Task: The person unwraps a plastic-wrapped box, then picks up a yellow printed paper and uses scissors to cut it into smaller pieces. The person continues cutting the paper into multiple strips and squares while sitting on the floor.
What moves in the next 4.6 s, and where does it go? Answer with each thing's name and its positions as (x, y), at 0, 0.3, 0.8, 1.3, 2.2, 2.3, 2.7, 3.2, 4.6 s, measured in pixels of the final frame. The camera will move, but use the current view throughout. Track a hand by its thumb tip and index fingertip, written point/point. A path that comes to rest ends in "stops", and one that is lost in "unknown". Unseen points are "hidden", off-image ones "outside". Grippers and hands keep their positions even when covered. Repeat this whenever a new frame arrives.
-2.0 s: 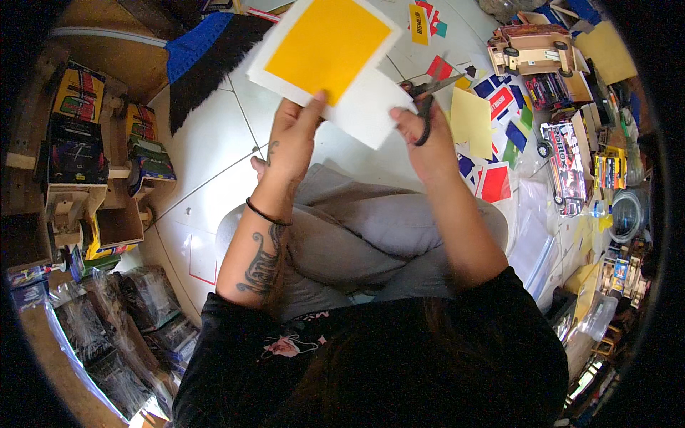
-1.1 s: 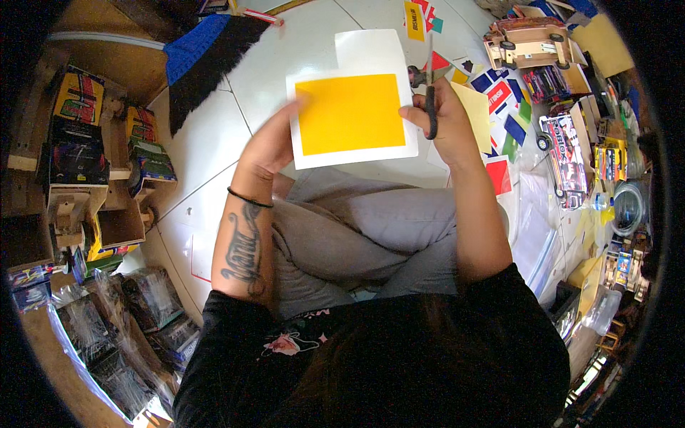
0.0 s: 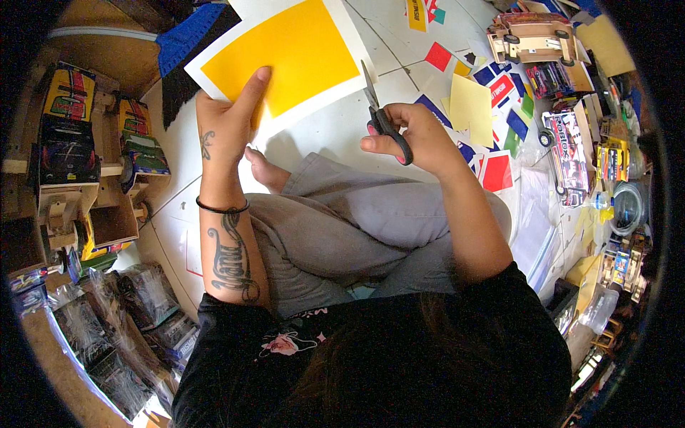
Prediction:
yellow printed paper: (280, 59) (281, 54) (281, 53) (287, 57) (295, 59) (295, 59) (300, 62) (307, 67) (334, 87)
black-handled scissors: (378, 112) (377, 107) (379, 105) (379, 104) (381, 102) (381, 102) (386, 104) (388, 107) (404, 110)
left hand: (264, 73)/(257, 64) (265, 66)/(261, 64) (265, 65)/(259, 62) (271, 68)/(264, 65) (279, 76)/(269, 63) (278, 75)/(269, 63) unknown
right hand: (359, 147)/(377, 135) (360, 144)/(378, 135) (357, 140)/(385, 135) (356, 140)/(383, 131) (356, 134)/(384, 131) (356, 133)/(383, 131) (361, 126)/(381, 123) (367, 128)/(384, 124) (376, 113)/(382, 102)

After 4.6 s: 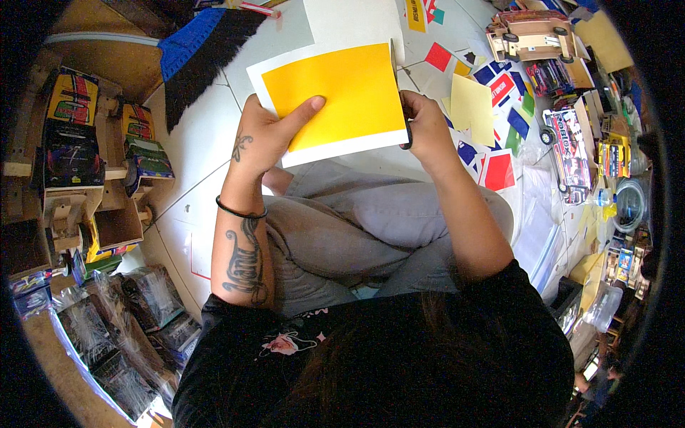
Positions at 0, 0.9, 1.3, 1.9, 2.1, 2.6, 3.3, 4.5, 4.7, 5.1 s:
yellow printed paper: (334, 94) (341, 100) (326, 96) (341, 159) (338, 137) (306, 82) (270, 65) (278, 64) (278, 64) (287, 67)
black-handled scissors: (405, 116) (409, 116) (408, 101) (444, 72) (427, 79) (431, 83) (359, 126) (364, 120) stops
left hand: (320, 100)/(313, 93) (326, 105)/(320, 98) (311, 100)/(308, 96) (331, 157)/(311, 140) (318, 115)/(316, 115) (293, 79)/(289, 83) (260, 69)/(254, 68) (270, 68)/(267, 70) (270, 68)/(267, 71) (280, 70)/(277, 73)
right hand: (377, 119)/(382, 107) (381, 114)/(392, 117) (397, 128)/(403, 123) (418, 85)/(424, 67) (401, 102)/(410, 73) (396, 91)/(411, 81) (341, 160)/(366, 158) (341, 155)/(378, 153) (342, 155)/(379, 152) (342, 150)/(377, 148)

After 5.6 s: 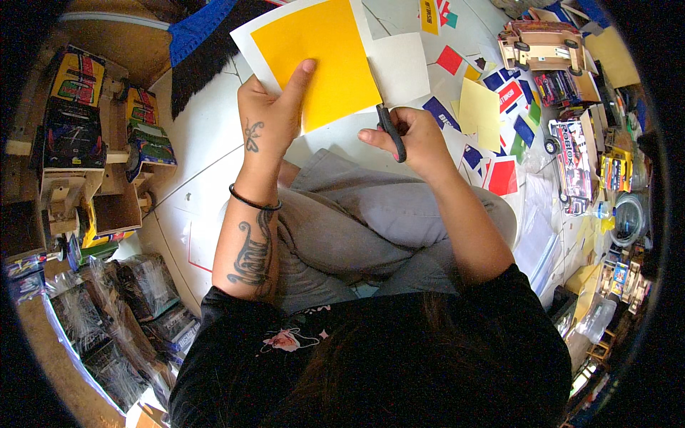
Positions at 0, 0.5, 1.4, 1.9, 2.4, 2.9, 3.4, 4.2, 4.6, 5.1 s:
yellow printed paper: (320, 63) (330, 68) (327, 74) (341, 81) (343, 79) (348, 83) (356, 88) (369, 96) stops
black-handled scissors: (383, 111) (388, 115) (389, 120) (399, 117) (403, 127) (405, 135) (408, 142) hidden hidden (417, 112)
left hand: (311, 63)/(308, 65) (323, 70)/(316, 66) (318, 73)/(311, 78) (335, 77)/(329, 81) (338, 78)/(332, 80) (343, 80)/(336, 82) unknown
right hand: (357, 139)/(389, 142) (361, 133)/(387, 137) (379, 149)/(397, 149) (374, 132)/(385, 124) (375, 127)/(388, 120) (379, 121)/(393, 122) (387, 120)/(396, 121) (391, 112)/(400, 116) stops

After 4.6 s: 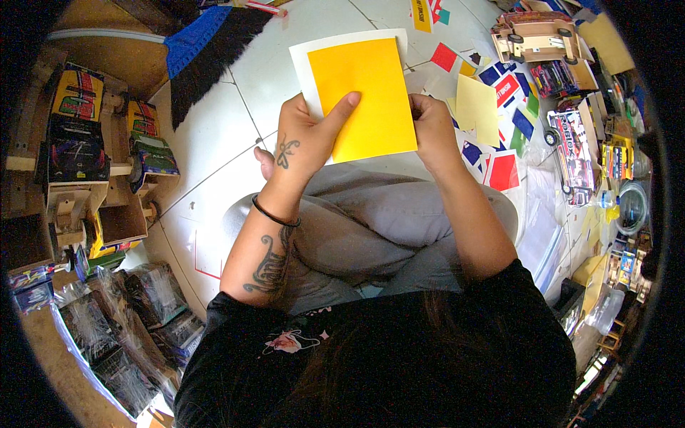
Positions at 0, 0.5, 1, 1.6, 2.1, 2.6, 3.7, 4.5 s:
yellow printed paper: (361, 98) (361, 101) (353, 153) (354, 87) (362, 100) (293, 60) (301, 61) (311, 66)
black-handled scissors: hidden (412, 111) (428, 85) (436, 81) (438, 80) (397, 101) (384, 108) (387, 105)
left hand: (355, 96)/(349, 101) (355, 97)/(348, 107) (350, 153)/(341, 145) (340, 88)/(338, 97) (342, 112)/(342, 111) (275, 64)/(279, 79) (289, 68)/(289, 79) (299, 71)/(298, 84)
right hand: (390, 117)/(395, 119) (388, 116)/(392, 118) (409, 117)/(409, 93) (404, 92)/(424, 75) (402, 93)/(421, 71) (371, 126)/(387, 123) (363, 134)/(388, 134) (363, 130)/(393, 131)

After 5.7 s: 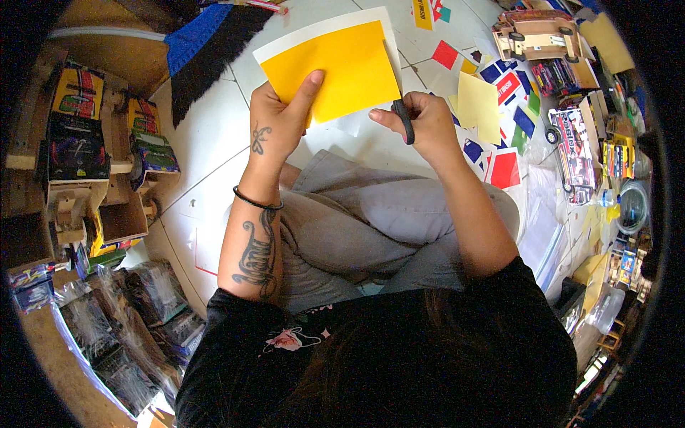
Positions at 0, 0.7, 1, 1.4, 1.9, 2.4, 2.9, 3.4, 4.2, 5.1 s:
yellow printed paper: (332, 71) (346, 86) (346, 85) (333, 83) (329, 103) (303, 81) (349, 83) (304, 57) (304, 53) (297, 53)
black-handled scissors: (399, 107) (407, 124) (407, 124) (406, 106) (456, 93) (440, 143) (418, 87) (383, 110) stops
left hand: (319, 74)/(319, 86) (332, 86)/(329, 103) (334, 87)/(330, 103) (321, 80)/(320, 94) (325, 100)/(318, 106) (292, 85)/(283, 81) (326, 76)/(319, 73) (306, 74)/(307, 81) (313, 71)/(309, 84) (314, 68)/(314, 82)
right hand: (369, 120)/(401, 126) (378, 118)/(395, 117) (379, 119)/(398, 121) (396, 128)/(408, 120) (428, 103)/(449, 101) (436, 179)/(431, 144) (388, 106)/(399, 82) (365, 135)/(380, 129) (351, 138)/(377, 142) (351, 138)/(386, 136)

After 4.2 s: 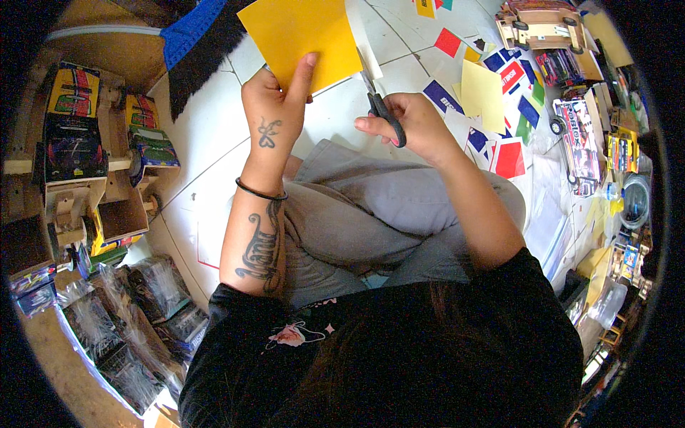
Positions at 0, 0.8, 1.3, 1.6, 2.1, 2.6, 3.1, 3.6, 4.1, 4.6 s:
yellow printed paper: (303, 40) (295, 40) (307, 42) (322, 45) (322, 44) (337, 50) (352, 57) (357, 60) (362, 64) (369, 69)
black-handled scissors: (376, 100) (381, 98) (382, 96) (386, 94) (387, 94) (396, 100) (401, 103) (400, 93) (403, 107) (410, 110)
left hand: (312, 58)/(308, 72) (313, 54)/(314, 69) (321, 60)/(322, 71) (333, 64)/(331, 76) (336, 65)/(335, 79) (348, 71)/(344, 86) (361, 80)/(356, 96) unknown
right hand: (353, 127)/(380, 130) (354, 126)/(389, 124) (357, 123)/(390, 123) (357, 119)/(389, 119) (358, 118)/(391, 120) (362, 110)/(392, 114) (373, 107)/(390, 100) (389, 99)/(396, 96) (391, 100)/(396, 95) (394, 97)/(401, 96)

